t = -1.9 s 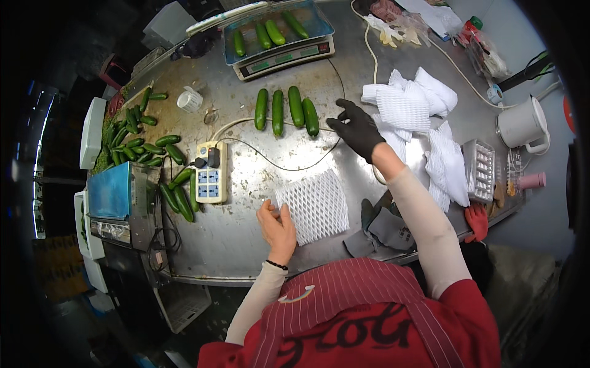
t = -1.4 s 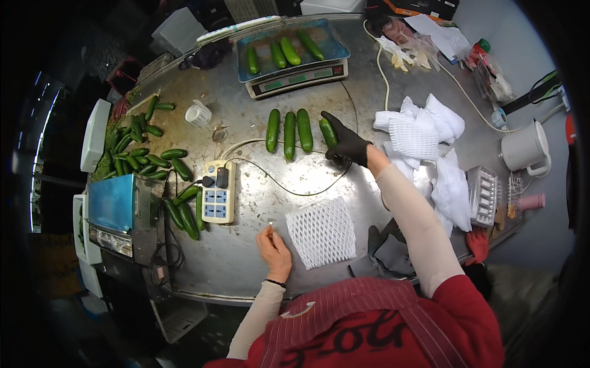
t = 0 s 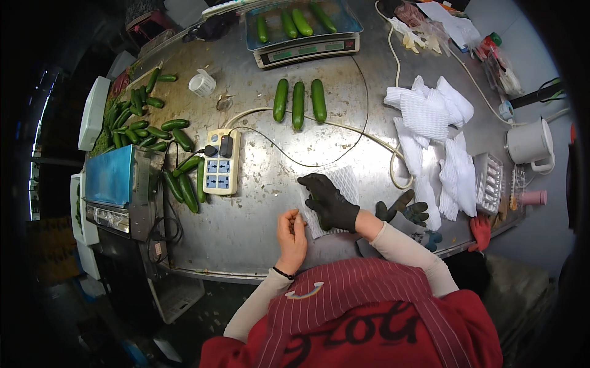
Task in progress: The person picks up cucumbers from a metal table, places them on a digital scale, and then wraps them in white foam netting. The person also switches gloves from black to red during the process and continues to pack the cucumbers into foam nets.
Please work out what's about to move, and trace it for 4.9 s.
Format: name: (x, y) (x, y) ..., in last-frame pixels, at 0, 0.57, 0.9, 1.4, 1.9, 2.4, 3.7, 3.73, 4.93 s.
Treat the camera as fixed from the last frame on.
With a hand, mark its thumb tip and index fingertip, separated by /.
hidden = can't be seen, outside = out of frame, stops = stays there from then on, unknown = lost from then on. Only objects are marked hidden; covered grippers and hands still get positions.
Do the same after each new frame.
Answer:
green cucumber: (313, 198) (323, 203) (323, 203) (325, 205) (332, 207) stops
green cucumber: (318, 100) (317, 99) (319, 100) (319, 100) (319, 100) (319, 101) (348, 199) stops
green cucumber: (298, 105) (298, 105) (298, 105) (298, 105) (298, 105) (298, 105) (298, 105) (298, 105) (351, 219)
left hand: (298, 217)/(298, 212) (299, 209)/(298, 207) (302, 203)/(301, 206) (310, 220)/(309, 222) (306, 220)/(304, 222) (300, 214)/(299, 215) (309, 213)/(307, 214) (308, 213)/(307, 215) (298, 223)/(295, 217)
right hand: (311, 206)/(300, 179) (326, 107)/(310, 94) (319, 173)/(302, 150) (321, 204)/(313, 185) (322, 147)/(322, 148) (324, 111)/(310, 101) (309, 142)/(317, 123) (304, 133)/(315, 113) (352, 195)/(367, 190)

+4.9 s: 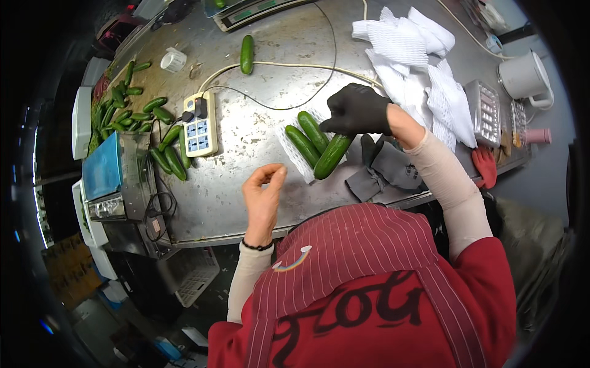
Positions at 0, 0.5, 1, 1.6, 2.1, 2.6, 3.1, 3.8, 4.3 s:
white foam net: (309, 147) (309, 147) (309, 147) (309, 147) (309, 147) (309, 147) (309, 147) (309, 147) (325, 138)
green cucumber: (333, 155) (300, 164) (297, 158) (323, 166) (308, 146) stops
green cucumber: (247, 54) (247, 54) (247, 54) (247, 54) (247, 54) (247, 54) (247, 54) (310, 99) (361, 125)
left hand: (281, 170)/(278, 166) (294, 165)/(292, 161) (290, 160)/(290, 159) (302, 165)/(301, 161) (298, 157)/(294, 157) (296, 146)/(297, 156) (295, 157)/(304, 157) (282, 149)/(282, 150) (305, 151)/(302, 145)
right hand: (329, 129)/(346, 124) (282, 152)/(284, 141) (276, 153)/(274, 143) (279, 157)/(272, 146) (387, 90)/(389, 70) (511, 134)/(511, 129) (278, 54)/(259, 42) (292, 79)/(286, 67) (327, 90)/(337, 96)

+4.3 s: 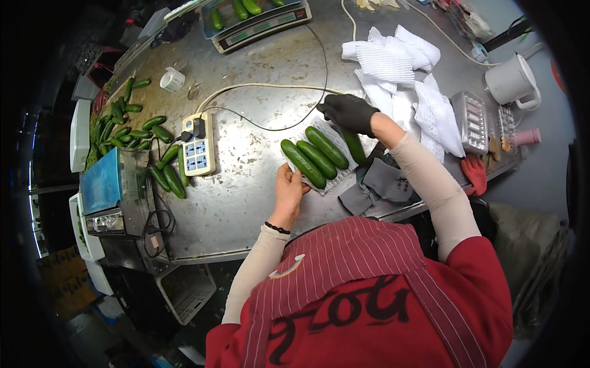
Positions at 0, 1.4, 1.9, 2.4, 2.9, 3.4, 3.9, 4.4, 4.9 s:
white foam net: (318, 156) (306, 175) stops
green cucumber: (327, 147) (327, 147) (327, 147) (313, 160) (295, 148) (320, 141) (324, 148) (318, 149) (311, 150)
green cucumber: (303, 164) (285, 167) (287, 172) (287, 172) (287, 172) (287, 172) (217, 197) (286, 178) (291, 173)
green cucumber: (352, 143) (323, 152) (337, 144) (341, 160) (326, 155) (311, 161) (311, 161) (311, 161) (304, 157)
left hand: (299, 169)/(296, 163) (281, 170)/(280, 155) (282, 135)/(277, 143) (310, 140)/(288, 139) (280, 126)/(278, 130) (307, 122)/(301, 130) (233, 193)/(210, 189) (281, 167)/(274, 160) (291, 165)/(280, 157)
right hand: (319, 110)/(329, 116) (325, 149)/(328, 150) (339, 144)/(340, 146) (343, 162)/(343, 160) (327, 158)/(329, 155) (327, 153)/(327, 148) (327, 159)/(332, 159) (325, 162)/(331, 152) (314, 167)/(322, 152)

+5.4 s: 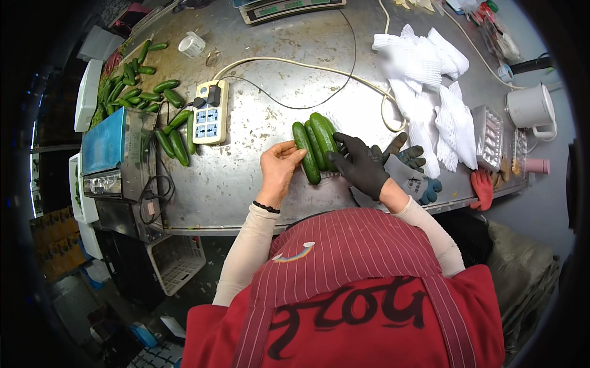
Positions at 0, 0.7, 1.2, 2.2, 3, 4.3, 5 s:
white foam net: (325, 169) (321, 160) (256, 168) (263, 158) stops
green cucumber: (331, 132) (328, 138) (261, 152) (260, 157) stops
green cucumber: (306, 153) (307, 153) (238, 163) stops
green cucumber: (324, 140) (322, 142) (253, 155) (248, 156) stops
bundle of white foam nets: (455, 126) (455, 126) (455, 126) (455, 120) (392, 112) (443, 82) (443, 82)
left hand: (303, 150)/(296, 143) (302, 152)/(302, 149) (237, 163)/(238, 157) (185, 163)/(189, 181) (378, 138)/(380, 138) (474, 125)/(464, 123) (471, 121)/(466, 120)
right hand: (334, 154)/(338, 141) (328, 139)/(332, 120) (258, 153)/(264, 133) (453, 151)/(466, 141) (382, 173)/(400, 155) (505, 169)/(501, 165) (477, 193)/(476, 191)

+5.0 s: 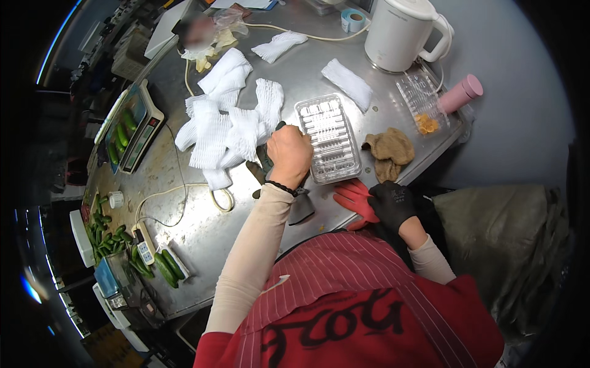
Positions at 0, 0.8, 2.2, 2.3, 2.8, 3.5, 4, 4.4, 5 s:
red work glove: (358, 202) (357, 200) (215, 209) (213, 214) (208, 225) (179, 230) (171, 238) (176, 240) (168, 235)
clear plastic tray: (328, 138) (329, 142) (221, 234) stops
left hand: (305, 137)/(298, 141) (309, 138)/(305, 149) (218, 234)/(228, 233) (216, 229)/(226, 232) (220, 218)/(222, 213) (185, 219)/(183, 203) (167, 238)/(171, 219) (167, 226)/(168, 201) (155, 220)/(157, 200)
right hand: (372, 199)/(374, 194) (374, 197)/(378, 193) (231, 202)/(226, 193) (231, 206)/(231, 192) (217, 225)/(219, 214) (211, 251)/(205, 244) (210, 273)/(198, 266) (215, 270)/(202, 265) (205, 270)/(195, 264)

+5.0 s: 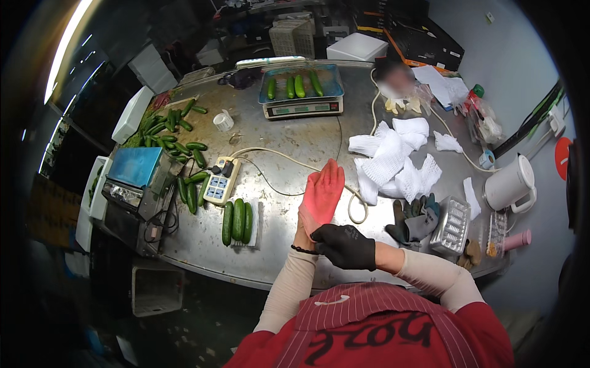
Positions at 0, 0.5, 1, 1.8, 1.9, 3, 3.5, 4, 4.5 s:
bunch of four cucumbers: (295, 86) (295, 86) (295, 86) hidden hidden (379, 226) (380, 234) stops
red work glove: (322, 198) (314, 177) hidden hidden hidden hidden hidden hidden hidden
white foam net: (386, 158) (386, 158) (386, 158) (386, 158) (386, 158) (386, 158) (388, 159) (334, 210) (341, 226)
left hand: (309, 175)/(327, 163) (308, 152)/(323, 135) (272, 85)/(272, 86) (292, 66)/(295, 71) (289, 67)/(293, 72) (373, 234)/(360, 224) (368, 241)/(357, 231) (330, 203)/(331, 203) (327, 202)/(328, 214)
right hand: (320, 254)/(315, 241) (306, 241)/(299, 231) (324, 88)/(325, 91) (288, 75)/(290, 77) (287, 73)/(288, 76) (381, 238)/(395, 220) (380, 179)/(385, 166) (365, 184)/(355, 189) (350, 225)/(348, 214)

